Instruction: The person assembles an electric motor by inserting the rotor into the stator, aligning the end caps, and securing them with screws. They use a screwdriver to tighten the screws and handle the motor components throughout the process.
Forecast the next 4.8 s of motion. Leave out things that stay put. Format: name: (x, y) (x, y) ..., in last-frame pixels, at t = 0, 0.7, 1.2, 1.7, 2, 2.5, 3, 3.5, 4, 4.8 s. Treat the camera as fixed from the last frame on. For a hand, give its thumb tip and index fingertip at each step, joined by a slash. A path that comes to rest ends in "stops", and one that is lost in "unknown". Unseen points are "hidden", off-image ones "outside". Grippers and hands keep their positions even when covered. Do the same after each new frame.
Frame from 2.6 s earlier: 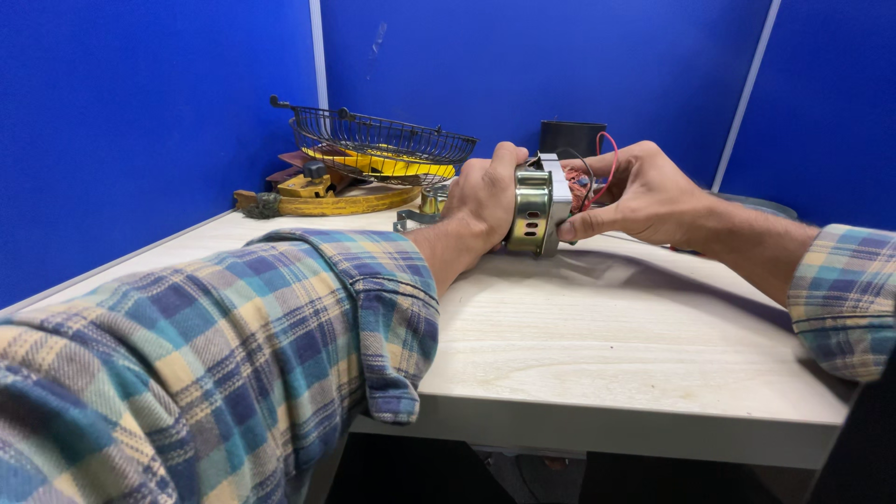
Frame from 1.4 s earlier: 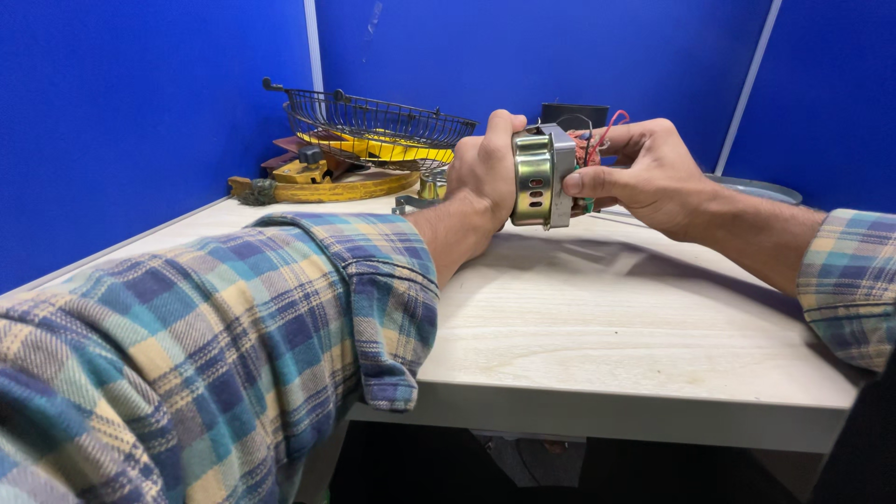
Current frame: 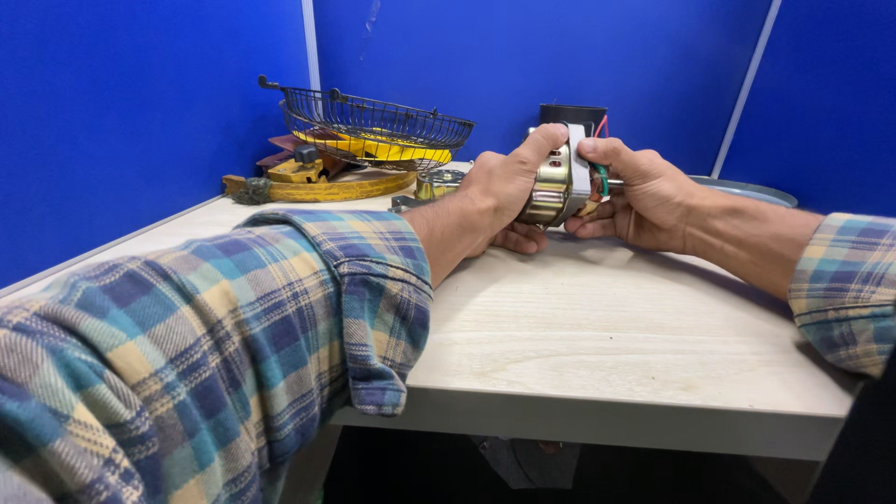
electric motor body with copper windings and wires: (566, 176) (565, 156) (558, 186) (559, 187) (558, 189) (553, 186) (560, 183) (571, 187) (575, 188) (581, 187)
left hand: (562, 130)/(548, 196) (565, 131)/(544, 188) (553, 155)/(526, 153) (546, 180)/(533, 178) (544, 182)/(524, 180) (540, 206)/(526, 194) (569, 216)/(523, 185) (497, 183)/(496, 181) (520, 203)/(504, 196) (582, 205)/(544, 191)
right hand: (580, 142)/(566, 177) (600, 120)/(589, 152) (577, 149)/(551, 148) (584, 180)/(568, 164) (580, 182)/(566, 168) (579, 196)/(567, 170) (597, 179)/(580, 155) (580, 181)/(587, 142) (568, 195)/(594, 145) (600, 144)/(573, 160)

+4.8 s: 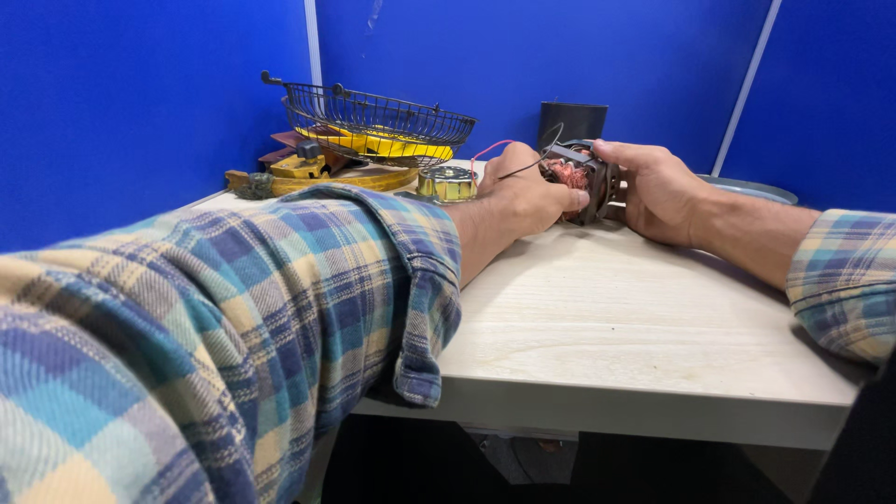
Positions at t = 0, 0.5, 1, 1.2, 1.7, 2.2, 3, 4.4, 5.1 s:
electric motor body with copper windings and wires: (581, 183) (582, 177) (593, 179) (596, 178) (597, 177) (590, 176) (577, 177) (593, 170) (597, 171)
left hand: (582, 202)/(544, 187) (582, 180)/(556, 160) (587, 177)/(563, 152) (586, 179)/(562, 152) (589, 182)/(575, 150) (589, 182)/(569, 147) (585, 156)/(544, 162) (453, 119)/(425, 142) (482, 194)/(444, 173)
right hand: (601, 141)/(573, 157) (609, 131)/(582, 156) (620, 128)/(586, 139) (616, 137)/(592, 132) (605, 130)/(579, 136) (600, 128)/(583, 134) (604, 161)/(574, 130) (621, 130)/(579, 148) (621, 125)/(585, 153)

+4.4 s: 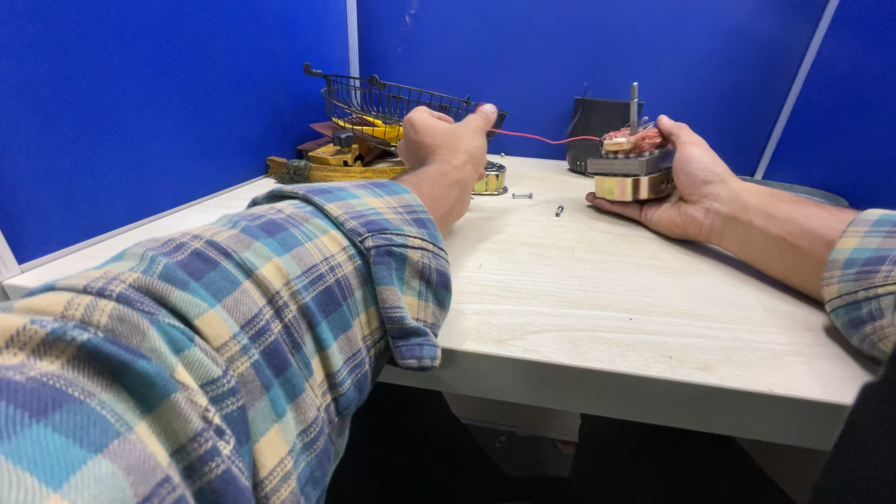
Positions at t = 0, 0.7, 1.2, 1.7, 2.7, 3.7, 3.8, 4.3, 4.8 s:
brass-colored motor end cap: (487, 179) (497, 174) (547, 111) (586, 116) (570, 138) (589, 146) (593, 149) (598, 153) (611, 156)
left hand: (489, 107)/(459, 130) (515, 184)/(477, 162) (518, 69)/(535, 125) (609, 113)/(555, 97) (575, 120)/(569, 140) (606, 148)/(567, 135) (608, 156)/(573, 133) (617, 165)/(573, 132) (630, 196)/(587, 116)
right hand: (664, 120)/(618, 139) (665, 115)/(624, 144) (660, 115)/(621, 145) (647, 138)/(646, 121) (643, 143)/(663, 111) (648, 126)/(645, 101) (643, 128)/(643, 106) (643, 135)/(638, 111) (625, 134)/(632, 111)

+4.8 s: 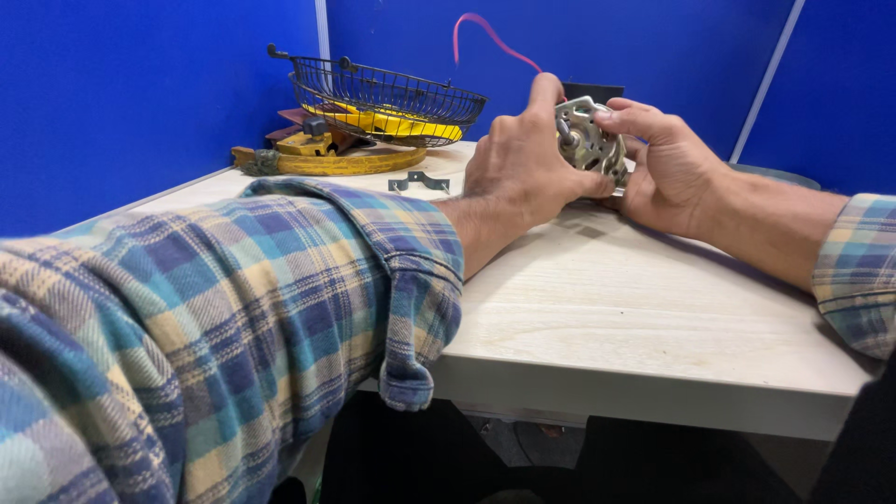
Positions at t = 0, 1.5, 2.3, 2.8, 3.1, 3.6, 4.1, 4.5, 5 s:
electric motor body with copper windings and wires: (595, 148) (593, 162) (573, 160) (568, 165) (568, 164) (565, 160) (564, 161) (571, 159) (571, 157)
brass-colored motor end cap: (587, 144) (587, 163) (571, 147) (565, 146) (569, 142) stops
left hand: (606, 185)/(562, 103) (584, 219)/(591, 112) (557, 196)/(562, 98) (556, 201)/(559, 104) (554, 199)/(587, 92) (573, 190)/(570, 94) (567, 198)/(574, 106) (575, 198)/(576, 114) (562, 199)/(575, 107)
right hand: (600, 122)/(607, 98) (618, 137)/(594, 142) (607, 150)/(576, 139) (598, 149)/(583, 151) (600, 151)/(587, 160) (599, 151)/(580, 156) (600, 158)/(577, 153) (608, 145)/(581, 151) (600, 153)/(572, 151)

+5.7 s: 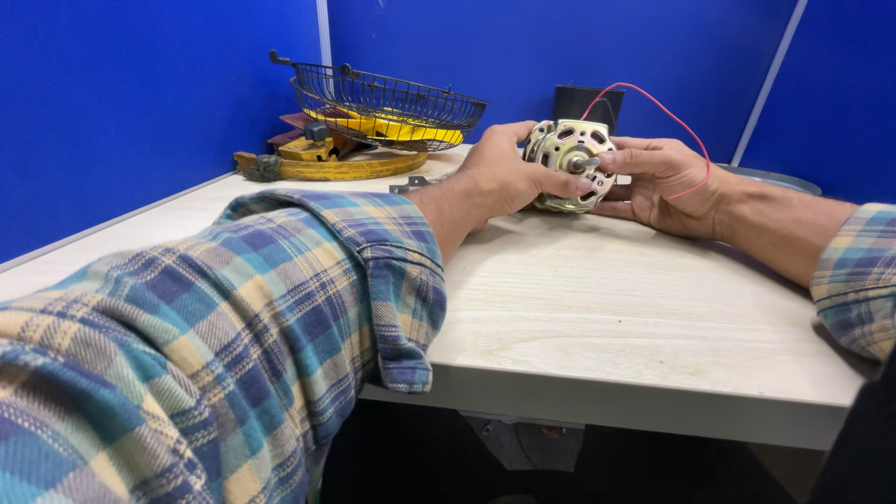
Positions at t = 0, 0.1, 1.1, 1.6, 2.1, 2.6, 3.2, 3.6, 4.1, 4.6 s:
electric motor body with copper windings and wires: (563, 165) (565, 168) (562, 170) (565, 171) (552, 144) (545, 115) (545, 106) (529, 109) (497, 131) (497, 157)
brass-colored motor end cap: (575, 165) (578, 170) (573, 171) (575, 182) (567, 157) (558, 129) (558, 120) (544, 122) (516, 137) (505, 155)
long silver screw: hidden hidden hidden hidden hidden hidden hidden (525, 200) (525, 200) (571, 213)
left hand: (582, 196)/(558, 146) (585, 191)/(568, 148) (577, 200)/(551, 152) (564, 218)/(546, 170) (555, 199)/(518, 118) (556, 172)/(511, 91) (555, 158)/(504, 81) (541, 161)/(488, 87) (527, 163)/(458, 111) (515, 173)/(495, 152)
right hand: (599, 158)/(574, 148) (600, 161)/(571, 148) (597, 163)/(569, 148) (590, 191)/(570, 143) (583, 181)/(565, 130) (566, 149)/(565, 177) (577, 136)/(576, 166) (587, 133)/(577, 176) (533, 204)/(517, 189) (567, 202)/(572, 210)

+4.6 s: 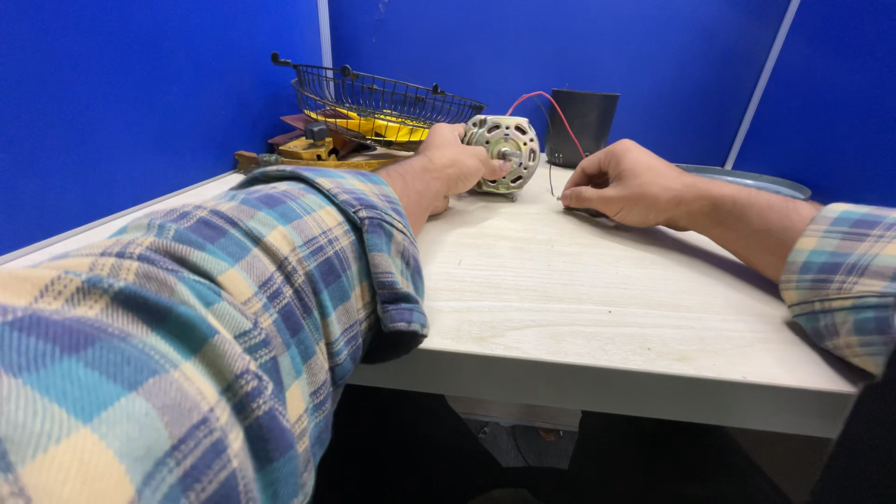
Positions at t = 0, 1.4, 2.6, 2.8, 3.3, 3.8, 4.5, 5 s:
electric motor body with copper windings and wires: (497, 154) (562, 162) (568, 165) (569, 165) (574, 160) (575, 160) (588, 147) (582, 146)
brass-colored motor end cap: (504, 153) (539, 161) (556, 168) (558, 161) (553, 168) (549, 173) hidden hidden
long silver screw: (568, 209) (579, 154) (576, 156) (576, 156) (579, 153) (618, 120) (609, 102) (602, 89)
left hand: (514, 170)/(495, 149) (506, 127)/(508, 117) (572, 138)/(560, 163) (578, 145)/(559, 139) (569, 128)/(559, 156) (547, 89)/(532, 93) (547, 82)/(542, 93) (549, 76)/(543, 82)
right hand: (564, 199)/(569, 207) (592, 144)/(584, 140) (584, 156)/(582, 151) (588, 157)/(587, 153) (591, 155)/(591, 149) (623, 124)/(625, 120) (614, 105)/(613, 104) (609, 89)/(615, 87)

